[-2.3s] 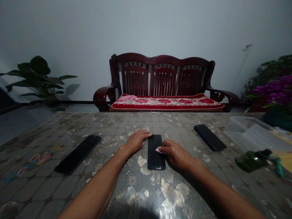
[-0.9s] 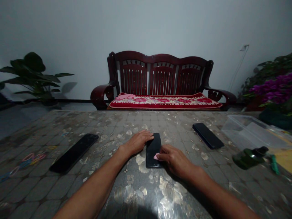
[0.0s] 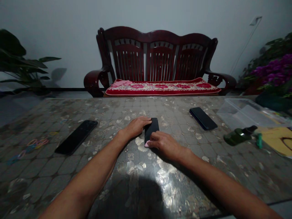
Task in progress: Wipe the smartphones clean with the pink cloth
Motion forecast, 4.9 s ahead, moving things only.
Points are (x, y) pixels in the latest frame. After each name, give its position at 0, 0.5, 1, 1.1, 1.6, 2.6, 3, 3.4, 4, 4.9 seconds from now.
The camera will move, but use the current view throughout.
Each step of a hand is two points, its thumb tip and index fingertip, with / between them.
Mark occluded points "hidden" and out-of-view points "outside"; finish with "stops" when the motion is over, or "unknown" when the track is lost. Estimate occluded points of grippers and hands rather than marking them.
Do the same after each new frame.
small pink cloth: (147, 144) (151, 143) (158, 142) (154, 139) (147, 141) (154, 125) (155, 118) (155, 119) (152, 118) (148, 119)
left hand: (142, 125)/(152, 123) (143, 125)/(152, 124) (141, 126)/(152, 123) (141, 126)/(152, 123) (140, 126)/(152, 123) (141, 124)/(153, 120) (140, 125)/(153, 122) (136, 122)/(147, 119) (140, 123)/(148, 124) (143, 123)/(148, 125)
right hand: (149, 147)/(148, 146) (153, 144)/(151, 145) (159, 142)/(156, 144) (156, 140)/(153, 142) (148, 141)/(146, 142) (157, 127)/(154, 127) (158, 120)/(155, 121) (157, 121)/(155, 121) (153, 119)/(152, 120) (149, 120)/(150, 121)

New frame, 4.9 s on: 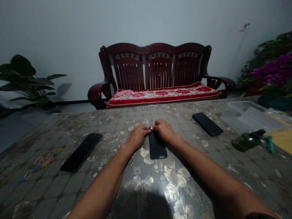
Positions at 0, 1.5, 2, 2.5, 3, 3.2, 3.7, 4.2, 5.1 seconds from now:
small pink cloth: (151, 128) (157, 142) (153, 154) (160, 155) (163, 150) (162, 146) (161, 136) (160, 129) (164, 133)
left hand: (147, 133)/(152, 134) (143, 133)/(152, 131) (142, 134)/(152, 131) (142, 134)/(152, 131) (142, 134)/(152, 131) (143, 134)/(152, 131) (143, 134)/(152, 131) (144, 134)/(152, 132) (157, 136)/(155, 133)
right hand: (153, 129)/(153, 130) (158, 143)/(158, 145) (156, 154)/(153, 156) (163, 156)/(160, 158) (166, 150)/(162, 152) (165, 146)/(162, 147) (164, 138)/(159, 138) (161, 130)/(159, 130) (165, 138)/(159, 134)

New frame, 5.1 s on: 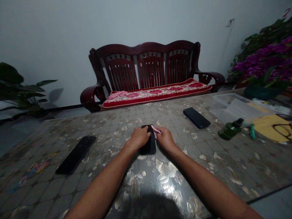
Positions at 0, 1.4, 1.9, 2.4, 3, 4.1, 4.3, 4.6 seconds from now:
silver-backed smartphone: (148, 140) (143, 139) (143, 141) (144, 141) (144, 141) (140, 134) stops
small pink cloth: (155, 130) (148, 130) (148, 126) (147, 129) (149, 125) (155, 125) (152, 130) (150, 134)
left hand: (149, 133)/(148, 130) (154, 140)/(145, 120) (154, 143)/(146, 121) (155, 141)/(149, 121) (156, 141)/(149, 119) (142, 124)/(143, 121) (139, 123)/(143, 123) (134, 119)/(137, 123)
right hand: (157, 134)/(151, 131) (151, 134)/(144, 129) (155, 129)/(147, 126) (152, 134)/(145, 130) (158, 129)/(148, 124) (157, 128)/(151, 123) (152, 132)/(146, 127) (147, 136)/(144, 136)

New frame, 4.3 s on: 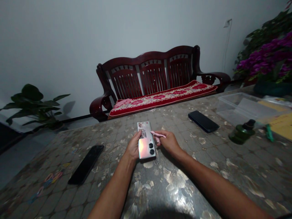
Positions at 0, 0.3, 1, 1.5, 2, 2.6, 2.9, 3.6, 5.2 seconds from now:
silver-backed smartphone: (146, 141) (145, 140) (146, 146) (150, 149) (142, 135) (137, 131) (138, 132) (145, 137) hidden
small pink cloth: (157, 136) (155, 140) (146, 140) (160, 129) (160, 129) (150, 146) (152, 140) (159, 127) (145, 149)
left hand: (144, 130)/(148, 130) (139, 127)/(143, 131) (141, 127)/(147, 137) (153, 132)/(156, 141) (135, 127)/(146, 127) (137, 133)/(140, 123) (138, 133)/(142, 127) (134, 136)/(152, 133) unknown
right hand: (158, 139)/(152, 134) (153, 144)/(150, 143) (152, 141)/(142, 138) (159, 134)/(152, 126) (157, 131)/(157, 126) (143, 143)/(146, 140) (149, 140)/(151, 136) (159, 129)/(156, 122) (150, 148)/(144, 148)

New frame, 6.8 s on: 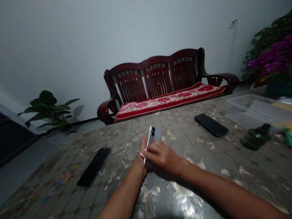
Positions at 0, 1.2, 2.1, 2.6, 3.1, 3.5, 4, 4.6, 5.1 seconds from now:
silver-backed smartphone: (152, 146) (148, 143) (142, 141) (144, 142) (144, 142) (147, 143) (155, 154) stops
small pink cloth: (144, 154) (145, 144) (141, 151) (143, 148) (143, 149) (150, 151) (160, 139) (157, 141) (156, 142)
left hand: (146, 134)/(160, 141) (136, 131)/(150, 128) (131, 136)/(140, 130) (135, 137)/(144, 130) (135, 138)/(143, 131) (145, 133)/(153, 132) (160, 144)/(157, 139) (154, 143)/(149, 135) (162, 159)/(158, 146)
right hand: (146, 159)/(142, 155) (147, 149)/(144, 147) (147, 155)/(140, 150) (149, 152)/(142, 147) (148, 153)/(140, 149) (152, 151)/(150, 151) (162, 139)/(158, 140) (159, 143)/(156, 143) (157, 143)/(156, 143)

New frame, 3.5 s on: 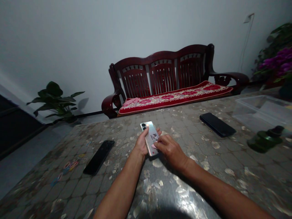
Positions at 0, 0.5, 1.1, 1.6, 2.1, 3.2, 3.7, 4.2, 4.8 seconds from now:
silver-backed smartphone: (151, 138) (159, 149) (158, 147) stops
small pink cloth: (155, 145) (164, 135) (161, 137) (160, 137) (159, 135) (152, 143) stops
left hand: (150, 128)/(157, 128) (164, 140)/(161, 135) (158, 139)/(153, 130) (165, 154)/(162, 142) (165, 160)/(163, 147) (169, 162)/(164, 150) stops
right hand: (156, 146)/(154, 146) (166, 135)/(162, 135) (163, 138)/(160, 139) (161, 139)/(160, 139) (159, 136)/(160, 138) (154, 145)/(155, 147) (152, 146)/(153, 147) (152, 145)/(153, 147) (151, 143)/(151, 144)

